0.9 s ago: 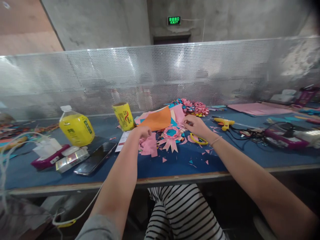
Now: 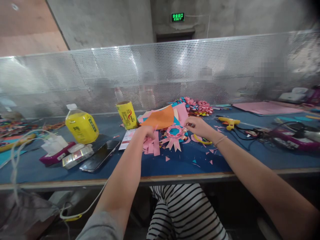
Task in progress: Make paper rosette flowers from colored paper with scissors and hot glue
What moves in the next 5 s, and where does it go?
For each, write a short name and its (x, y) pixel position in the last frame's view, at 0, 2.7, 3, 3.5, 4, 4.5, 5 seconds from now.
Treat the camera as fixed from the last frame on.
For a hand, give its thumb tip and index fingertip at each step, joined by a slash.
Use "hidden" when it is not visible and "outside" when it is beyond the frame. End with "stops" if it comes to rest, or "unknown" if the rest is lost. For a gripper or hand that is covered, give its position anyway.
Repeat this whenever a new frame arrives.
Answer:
pink paper strip: hidden hidden (153, 114) (156, 110) (162, 113) (160, 113) (164, 113)
yellow-handled scissors: (199, 139) (199, 139) (199, 139) (199, 139) (199, 139) (202, 135) (205, 130)
left hand: (153, 141)/(151, 138) (147, 130)/(145, 129) (147, 117)/(147, 118) (154, 111)/(150, 111) (160, 114)/(161, 109) (158, 115)/(161, 106) (162, 118)/(164, 106)
right hand: (186, 127)/(185, 128) (180, 125)/(179, 127) (164, 132)/(164, 134) (199, 128)/(198, 127) (202, 132)/(204, 129) unknown

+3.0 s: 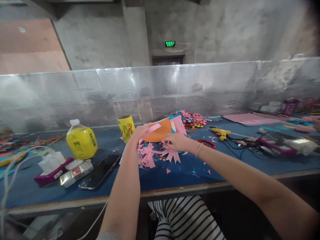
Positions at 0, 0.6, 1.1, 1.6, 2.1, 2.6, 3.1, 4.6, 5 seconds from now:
pink paper strip: (154, 127) (156, 123) (162, 126) (161, 126) (164, 126) (168, 129) (172, 132) (174, 134) (175, 135)
yellow-handled scissors: (198, 149) (198, 149) (198, 149) (200, 145) (203, 141) (197, 136) (194, 138) stops
left hand: (148, 130)/(148, 131) (155, 124)/(152, 124) (160, 127)/(161, 122) (159, 128)/(161, 120) (162, 131)/(163, 119) (166, 134)/(170, 122) (169, 139)/(174, 126) (171, 140)/(176, 127) (171, 140)/(177, 127)
right hand: (165, 144)/(165, 146) (196, 139)/(195, 138) (200, 143)/(201, 140) unknown

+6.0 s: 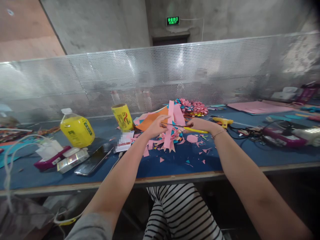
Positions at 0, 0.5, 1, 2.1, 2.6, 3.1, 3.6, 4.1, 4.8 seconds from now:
pink paper strip: (170, 125) (168, 123) (168, 122) (166, 122) (172, 123) (174, 123) (173, 122) (178, 123) (174, 124)
yellow-handled scissors: (186, 129) (189, 128) (198, 134) stops
left hand: (166, 130)/(172, 117) (165, 129)/(170, 115) (167, 126)/(168, 117) (164, 126)/(163, 123) (168, 126)/(166, 118) (171, 128)/(170, 126) (172, 126)/(172, 124) (154, 127)/(156, 124) (171, 128)/(171, 128)
right hand: (183, 132)/(193, 130) (186, 131)/(192, 131) (190, 127)/(194, 127) (180, 123)/(178, 119) (178, 126)/(178, 124) (176, 125)/(178, 124) (175, 126)/(177, 125) (180, 124)/(181, 122) (175, 129)/(174, 126)

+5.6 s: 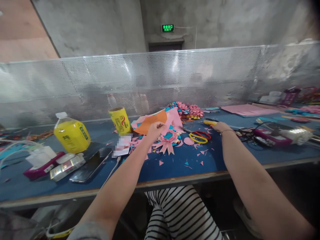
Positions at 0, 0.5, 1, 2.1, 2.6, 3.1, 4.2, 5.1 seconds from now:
yellow hot glue gun: (203, 113) (194, 107) (185, 113) hidden (205, 125) stops

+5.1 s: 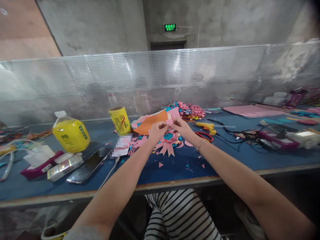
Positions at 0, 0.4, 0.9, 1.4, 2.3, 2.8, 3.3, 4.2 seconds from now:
yellow hot glue gun: (206, 127) (206, 127) (206, 127) (206, 127) (206, 127) (200, 121) (195, 117) (184, 117)
left hand: (171, 126)/(168, 130) (172, 126)/(169, 130) (170, 126)/(169, 130) (172, 128)/(170, 133) (169, 125)/(166, 127) (164, 126)/(163, 126) stops

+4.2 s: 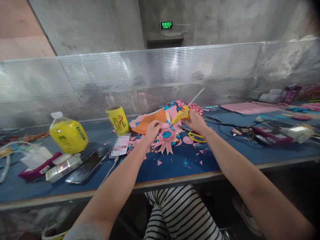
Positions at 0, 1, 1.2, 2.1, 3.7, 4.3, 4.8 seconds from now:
pink paper strip: (165, 125) (164, 122) (164, 123) (171, 129) hidden hidden hidden
yellow hot glue gun: (182, 115) (200, 123) (207, 125) stops
pink and blue paper rosette: (166, 138) (166, 138) (166, 138) (167, 137) (169, 130) (167, 126) (167, 125)
left hand: (162, 124)/(160, 126) (164, 125)/(161, 125) (165, 125)/(162, 125) (168, 139)/(161, 138) (167, 130)/(162, 120) (165, 124)/(160, 122) (164, 124)/(158, 122)
right hand: (185, 120)/(186, 116) (197, 122)/(204, 117) (184, 120)/(185, 119) unknown

